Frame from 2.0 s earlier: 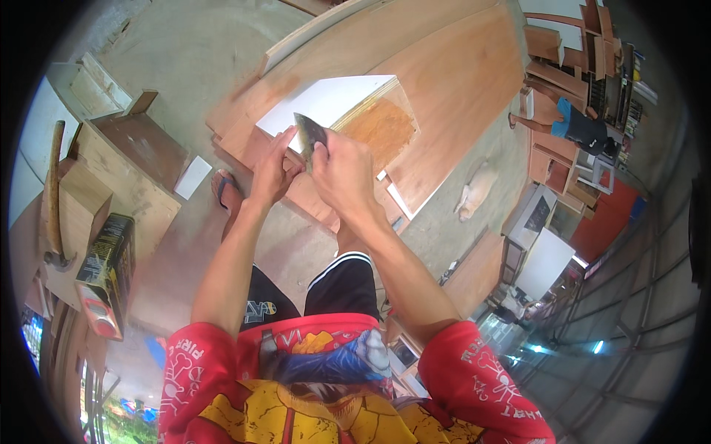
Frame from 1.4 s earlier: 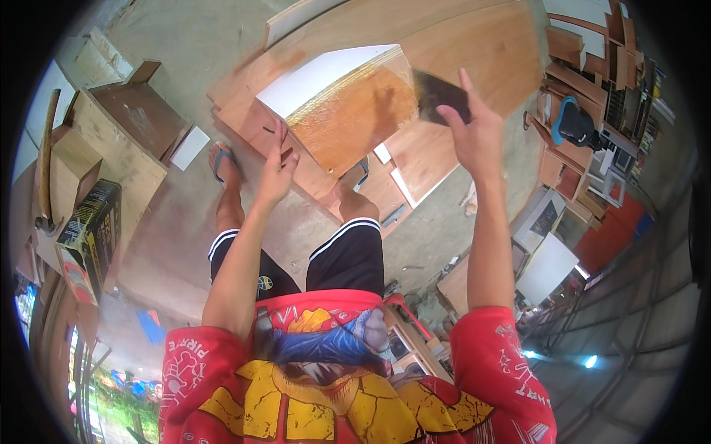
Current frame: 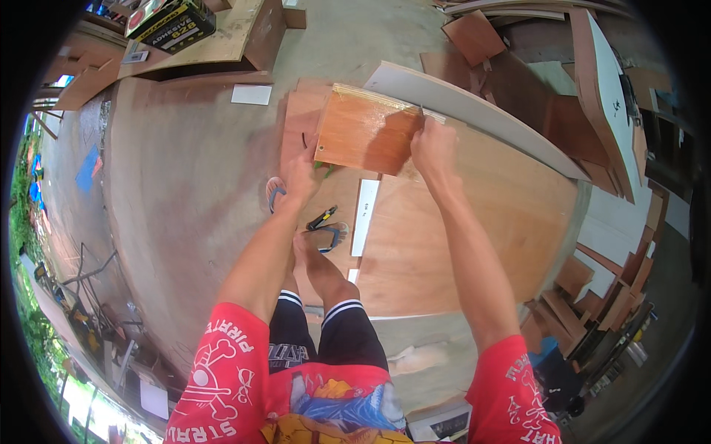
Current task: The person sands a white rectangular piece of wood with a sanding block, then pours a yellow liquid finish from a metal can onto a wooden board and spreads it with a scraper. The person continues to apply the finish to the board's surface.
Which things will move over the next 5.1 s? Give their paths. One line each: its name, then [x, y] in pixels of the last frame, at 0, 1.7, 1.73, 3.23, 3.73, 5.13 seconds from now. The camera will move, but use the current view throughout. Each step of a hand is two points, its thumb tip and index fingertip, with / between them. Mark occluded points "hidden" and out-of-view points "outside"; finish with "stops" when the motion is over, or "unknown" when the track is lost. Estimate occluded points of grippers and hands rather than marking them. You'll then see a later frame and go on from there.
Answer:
dark flat rectangular scraper: [422, 119] [384, 183] [392, 168] [435, 132] [451, 197] [628, 195]
left hand: [327, 167]/[322, 137] [312, 177]/[308, 157] [309, 176]/[305, 157] [315, 175]/[307, 160] [250, 256]/[239, 235] [624, 211]/[621, 218]
right hand: [421, 129]/[420, 128] [399, 186]/[389, 172] [406, 165]/[396, 153] [445, 138]/[423, 128] [461, 198]/[449, 183] [609, 278]/[608, 251]

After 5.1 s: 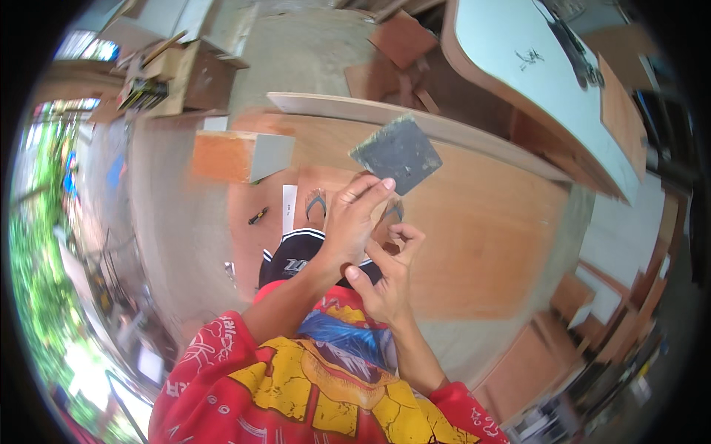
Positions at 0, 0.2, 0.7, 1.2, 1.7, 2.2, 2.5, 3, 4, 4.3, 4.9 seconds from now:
dark flat rectangular scraper: [397, 154] [376, 142] [237, 186] [201, 227] [220, 178] [174, 151] [187, 144] [230, 127] [203, 148] [195, 128] [233, 153]
left hand: [383, 178]/[381, 189] [380, 180]/[375, 189] [259, 206]/[266, 215] [217, 231]/[222, 228] [230, 182]/[233, 176] [231, 179]/[236, 174] [287, 194]/[290, 198] [278, 190]/[278, 197] [268, 173]/[252, 177] [262, 170]/[252, 173] [259, 174]/[250, 175]
right hand: [342, 272]/[359, 238] [372, 276]/[378, 240] [306, 250]/[300, 227] [236, 278]/[213, 264] [233, 163]/[221, 173] [173, 144]/[170, 146] [183, 146]/[180, 149] [223, 118]/[214, 125] [200, 146]/[191, 146] [189, 132]/[188, 132] [228, 150]/[222, 151]

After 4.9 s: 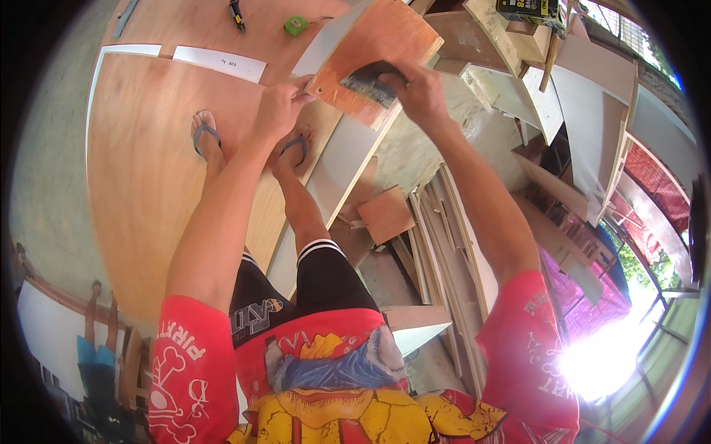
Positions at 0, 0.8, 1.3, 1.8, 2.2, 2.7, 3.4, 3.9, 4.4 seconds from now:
dark flat rectangular scraper: [374, 83] [385, 150] [366, 157] [395, 144] [409, 128] [395, 135] [408, 121] [392, 83] [389, 146]
left hand: [313, 95]/[319, 76] [311, 94]/[315, 78] [311, 94]/[314, 80] stops
right hand: [385, 79]/[390, 67] [398, 164]/[393, 158] [387, 168]/[379, 161] [397, 162]/[390, 156] [411, 148]/[406, 141] [402, 151]/[395, 145] [411, 148]/[405, 140] [397, 110]/[394, 97] [403, 162]/[397, 152]

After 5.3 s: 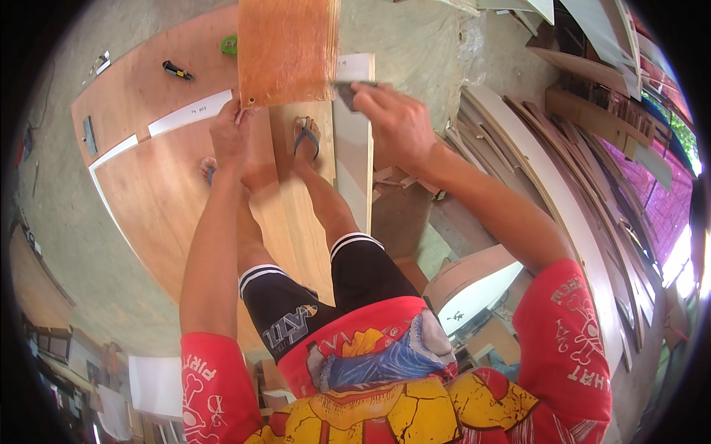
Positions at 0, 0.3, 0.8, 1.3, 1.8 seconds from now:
dark flat rectangular scraper: [355, 94] [362, 113] [360, 132] [340, 153] [408, 19]
right hand: [366, 115]/[357, 106] [368, 127]/[355, 121] [374, 141]/[360, 137] [356, 165]/[346, 158] [393, 22]/[405, 19]

